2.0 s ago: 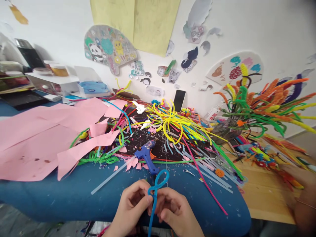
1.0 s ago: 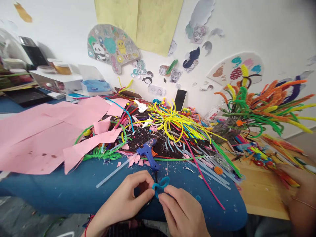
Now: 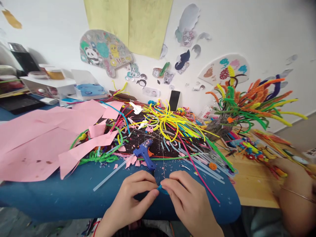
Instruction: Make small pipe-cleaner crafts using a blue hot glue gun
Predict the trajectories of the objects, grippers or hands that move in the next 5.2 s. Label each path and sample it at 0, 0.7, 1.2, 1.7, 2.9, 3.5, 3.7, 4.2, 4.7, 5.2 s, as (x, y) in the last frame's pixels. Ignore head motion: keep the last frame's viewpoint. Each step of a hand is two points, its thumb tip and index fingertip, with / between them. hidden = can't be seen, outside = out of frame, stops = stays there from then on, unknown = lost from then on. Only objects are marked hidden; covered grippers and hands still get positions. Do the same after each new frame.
blue looped pipe cleaner: (160, 188) (163, 172) (165, 169) (166, 172) (165, 174) (167, 180) (166, 179) (170, 177) (167, 175) (170, 173)
left hand: (158, 190)/(162, 195) (158, 173)/(158, 175) (159, 173)/(160, 174) (160, 175)/(160, 176) (157, 187)/(163, 183) (158, 184)/(163, 185) (158, 180)/(162, 184) (163, 177)/(164, 189) (168, 180)/(167, 184) (163, 184)/(166, 181)
right hand: (170, 183)/(162, 186) (162, 177)/(157, 178) (164, 177)/(162, 178) (163, 180)/(163, 181) (165, 182)/(167, 192) (163, 187)/(160, 195) (162, 184)/(160, 190) (167, 182)/(166, 187) (169, 182)/(166, 186) (170, 179)/(167, 187)

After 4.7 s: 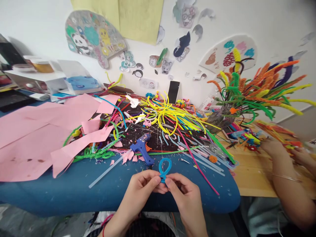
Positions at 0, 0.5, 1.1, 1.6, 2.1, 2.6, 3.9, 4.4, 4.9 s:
blue looped pipe cleaner: (164, 171) (167, 168) (168, 174) (167, 172) (171, 176) (165, 180) (165, 173) (167, 175) (168, 175)
left hand: (164, 176)/(164, 179) (159, 180)/(163, 177) (159, 179)/(163, 180) (159, 178)/(162, 179) (155, 183)/(164, 177) (150, 185)/(157, 179) (154, 179)/(160, 173) (157, 184)/(163, 182) (158, 185)/(163, 183)
right hand: (166, 178)/(163, 181) (167, 175)/(164, 182) (167, 177)/(164, 184) (162, 177)/(162, 183) (165, 179)/(162, 185) (161, 189)/(159, 192) (164, 183)/(160, 185) (166, 187)/(162, 190) (167, 189)/(163, 189)

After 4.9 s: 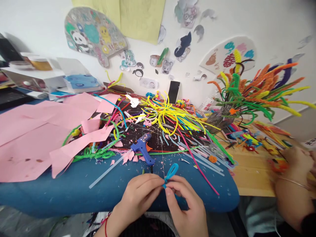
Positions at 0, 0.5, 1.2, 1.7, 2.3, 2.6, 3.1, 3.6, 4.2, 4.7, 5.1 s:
blue looped pipe cleaner: (169, 175) (169, 177) (170, 175) (166, 177) (168, 176) (169, 173) (171, 178) (173, 178) (171, 185) (171, 185) (169, 179)
left hand: (160, 186)/(165, 184) (161, 184)/(166, 184) (165, 179)/(165, 181) (166, 188)/(165, 184) (163, 190)/(166, 187) (157, 186)/(166, 181) (163, 179)/(166, 182) (165, 181)/(169, 183) (165, 198)/(169, 193) (161, 195)/(167, 193) (157, 190)/(163, 186)
right hand: (169, 189)/(164, 190) (169, 187)/(165, 189) (168, 181)/(169, 188) (170, 183)/(169, 189) (169, 181)/(168, 190) (170, 180)/(166, 189) (167, 181)/(167, 184) (169, 182)/(169, 188) (169, 190)/(168, 199) (168, 188)/(166, 195) (168, 188)/(166, 188)

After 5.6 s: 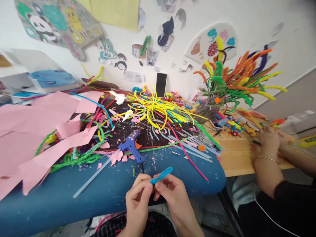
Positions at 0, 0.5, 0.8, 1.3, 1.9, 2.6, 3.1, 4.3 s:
blue looped pipe cleaner: (160, 176) (159, 176) (158, 176) (157, 177) (156, 173) (155, 173) (140, 162) (128, 140)
left hand: (151, 183)/(158, 194) (157, 182)/(156, 188) (157, 180)/(156, 188) (156, 182)/(158, 190) (155, 179)/(154, 186) (154, 181)/(154, 182) (142, 167)/(141, 173) (131, 146)/(130, 148)
right hand: (154, 182)/(153, 178) (158, 184)/(157, 193) (160, 186)/(155, 185) (160, 179)/(159, 189) (156, 182)/(155, 183) (158, 179)/(155, 183) (178, 146)/(172, 140) unknown

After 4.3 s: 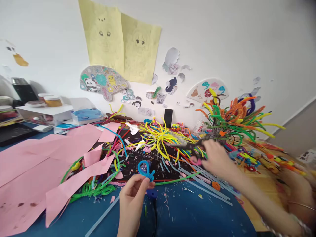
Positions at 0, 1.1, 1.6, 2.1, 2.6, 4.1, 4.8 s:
left hand: (149, 178)/(147, 180) (149, 178)/(149, 180) (150, 179)/(150, 182) (154, 182)/(155, 185) (153, 182)/(154, 187) (153, 183)/(154, 188) (153, 185)/(156, 185)

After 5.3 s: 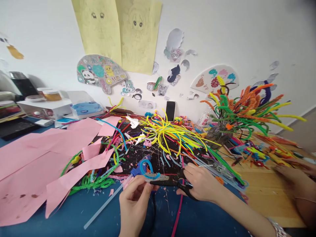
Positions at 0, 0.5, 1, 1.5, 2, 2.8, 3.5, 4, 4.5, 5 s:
blue looped pipe cleaner: (147, 170) (149, 170) (149, 164) (150, 137) (146, 110) (148, 103) (151, 103) (150, 100) (149, 103) (153, 111)
black scissors: (171, 180) (170, 180) (169, 178) (164, 158) (158, 136) (156, 125) (158, 125) (158, 123) (164, 118) (168, 134)
left hand: (152, 181)/(156, 184) (154, 181)/(158, 184) (153, 174)/(157, 177) (153, 147)/(156, 145) (146, 119)/(150, 122) (146, 108)/(146, 111) (151, 111)/(151, 114) (151, 107)/(153, 112) (151, 108)/(149, 112) (151, 115)/(151, 118)
right hand: (176, 188)/(188, 183) (176, 186)/(188, 182) (180, 176)/(187, 178) (171, 159)/(181, 157) (162, 139)/(171, 140) (173, 128)/(169, 121) (174, 125)/(174, 126) (173, 127)/(176, 130) (169, 123)/(175, 118) (177, 138)/(179, 133)

